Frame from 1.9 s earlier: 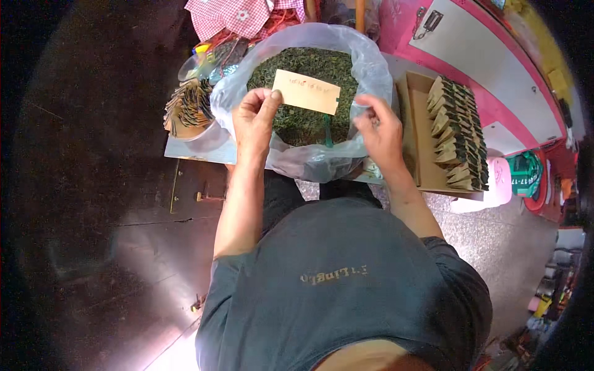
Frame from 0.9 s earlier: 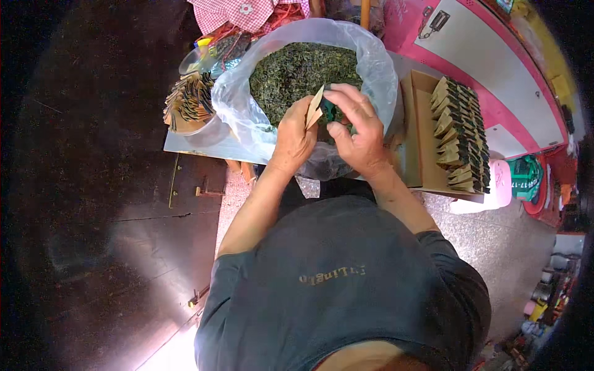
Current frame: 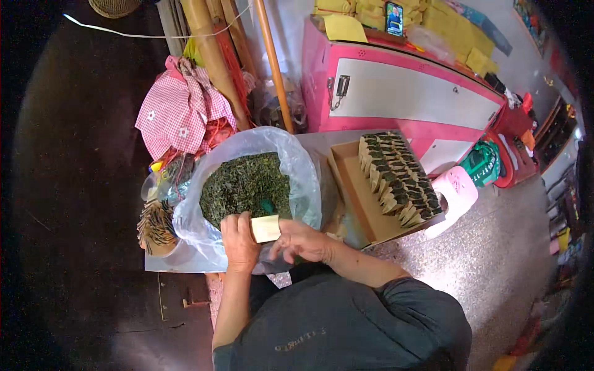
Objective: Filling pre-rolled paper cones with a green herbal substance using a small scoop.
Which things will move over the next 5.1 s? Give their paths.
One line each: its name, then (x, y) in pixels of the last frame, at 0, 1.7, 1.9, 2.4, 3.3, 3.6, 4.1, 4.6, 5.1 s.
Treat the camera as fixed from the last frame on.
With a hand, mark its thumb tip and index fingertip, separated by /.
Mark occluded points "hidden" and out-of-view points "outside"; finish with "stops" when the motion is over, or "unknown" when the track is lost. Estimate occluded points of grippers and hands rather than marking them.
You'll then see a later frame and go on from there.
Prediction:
small kraft paper pouch: (265, 228) (264, 224) (261, 224) (258, 226) (251, 223) (249, 225) (245, 214) (238, 214) (239, 212)
left hand: (250, 226)/(247, 212) (266, 233)/(259, 214) (263, 237)/(257, 214) (264, 238)/(256, 215) (266, 234)/(252, 211) (266, 234)/(251, 213) (260, 229)/(245, 208) stops
right hand: (278, 239)/(264, 234) (271, 241)/(265, 227) (267, 241)/(262, 231) (267, 241)/(265, 234) (263, 237)/(260, 230) (262, 232)/(258, 226) (295, 206)/(284, 196) (276, 222)/(272, 217) (268, 194)/(267, 190)

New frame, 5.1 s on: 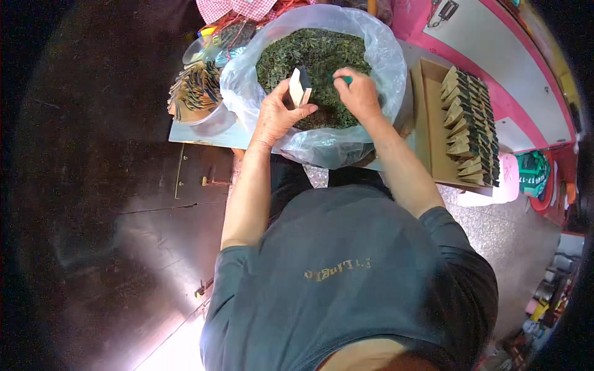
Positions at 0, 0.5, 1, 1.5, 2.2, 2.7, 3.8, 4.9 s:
small kraft paper pouch: (300, 87) (310, 88) (318, 85) (321, 86) (315, 84) stops
green plastic scoop: (346, 81) (366, 74) (379, 71) (364, 74) (354, 71) (349, 95) (342, 82) (375, 70)
right hand: (338, 79)/(337, 74) (375, 69)/(367, 68) (391, 65)/(382, 64) (368, 68)/(360, 69) (366, 69)/(360, 69) (350, 89)/(347, 92) (340, 81)/(337, 79) (387, 63)/(378, 62)

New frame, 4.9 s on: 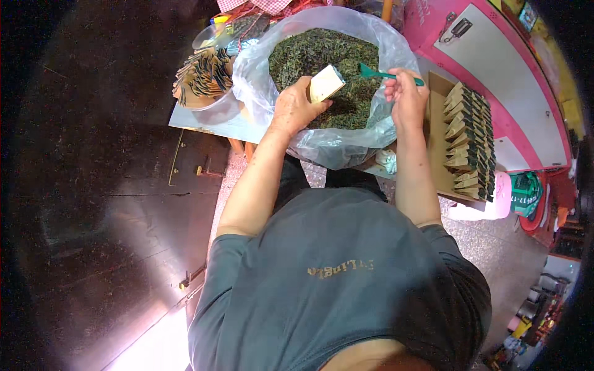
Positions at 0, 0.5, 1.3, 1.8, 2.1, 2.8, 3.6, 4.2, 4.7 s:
small kraft paper pouch: (326, 83) (326, 84) (326, 84) (325, 84) (324, 83) (333, 81) (345, 92) (417, 130) (461, 176)
green plastic scoop: (387, 76) (356, 80) (371, 87) (362, 81) (375, 76) (350, 104) stops
right hand: (399, 72)/(390, 69) (358, 76)/(352, 75) (379, 80)/(373, 81) (372, 76)/(365, 75) (380, 80)/(376, 74) (356, 89)/(345, 66) (366, 74)/(360, 60) (427, 138)/(429, 136) (467, 180)/(468, 178)

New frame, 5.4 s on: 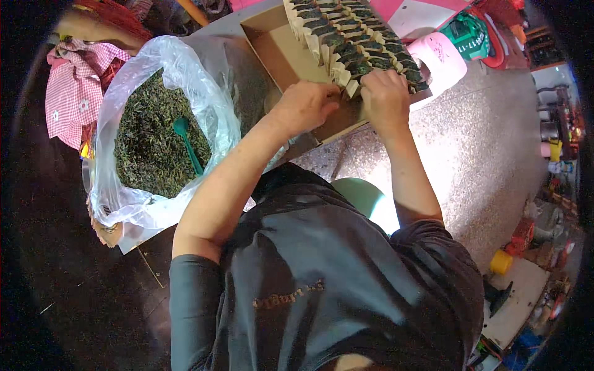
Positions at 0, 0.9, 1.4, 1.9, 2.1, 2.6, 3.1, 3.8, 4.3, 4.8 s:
small kraft paper pouch: (355, 87) (361, 90) (385, 95) stops
small kraft paper pouch: hidden hidden hidden hidden hidden hidden hidden (106, 229) (79, 248) (155, 163)
left hand: (334, 106)/(337, 94) (333, 108)/(336, 94) (338, 105)/(334, 99) (139, 217)/(132, 215) (122, 244)/(121, 243) (120, 237)/(116, 237) (119, 232)/(114, 234) (117, 234)/(117, 239) (90, 274)/(85, 278) (162, 160)/(154, 161)
right hand: (367, 87)/(366, 83) (374, 93)/(373, 77) (375, 87)/(373, 68) (262, 122)/(252, 113) (253, 127)/(243, 121) (257, 134)/(249, 127) (252, 144)/(246, 137) (252, 140)/(246, 133) (229, 141)/(225, 135) (178, 163)/(153, 155)

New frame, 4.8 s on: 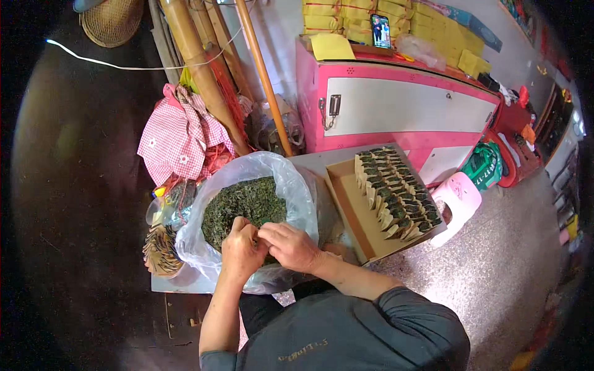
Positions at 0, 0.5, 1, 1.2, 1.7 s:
small kraft paper pouch: (256, 238) (256, 238) (265, 236) stops
left hand: (260, 239)/(255, 237) (259, 238)/(253, 236) (274, 245)/(264, 224) (273, 242)/(265, 222) (261, 244)/(261, 230)
right hand: (272, 246)/(261, 232) (269, 238)/(262, 231) (270, 237)/(273, 236) (271, 235)/(275, 234) (278, 251)/(274, 241)

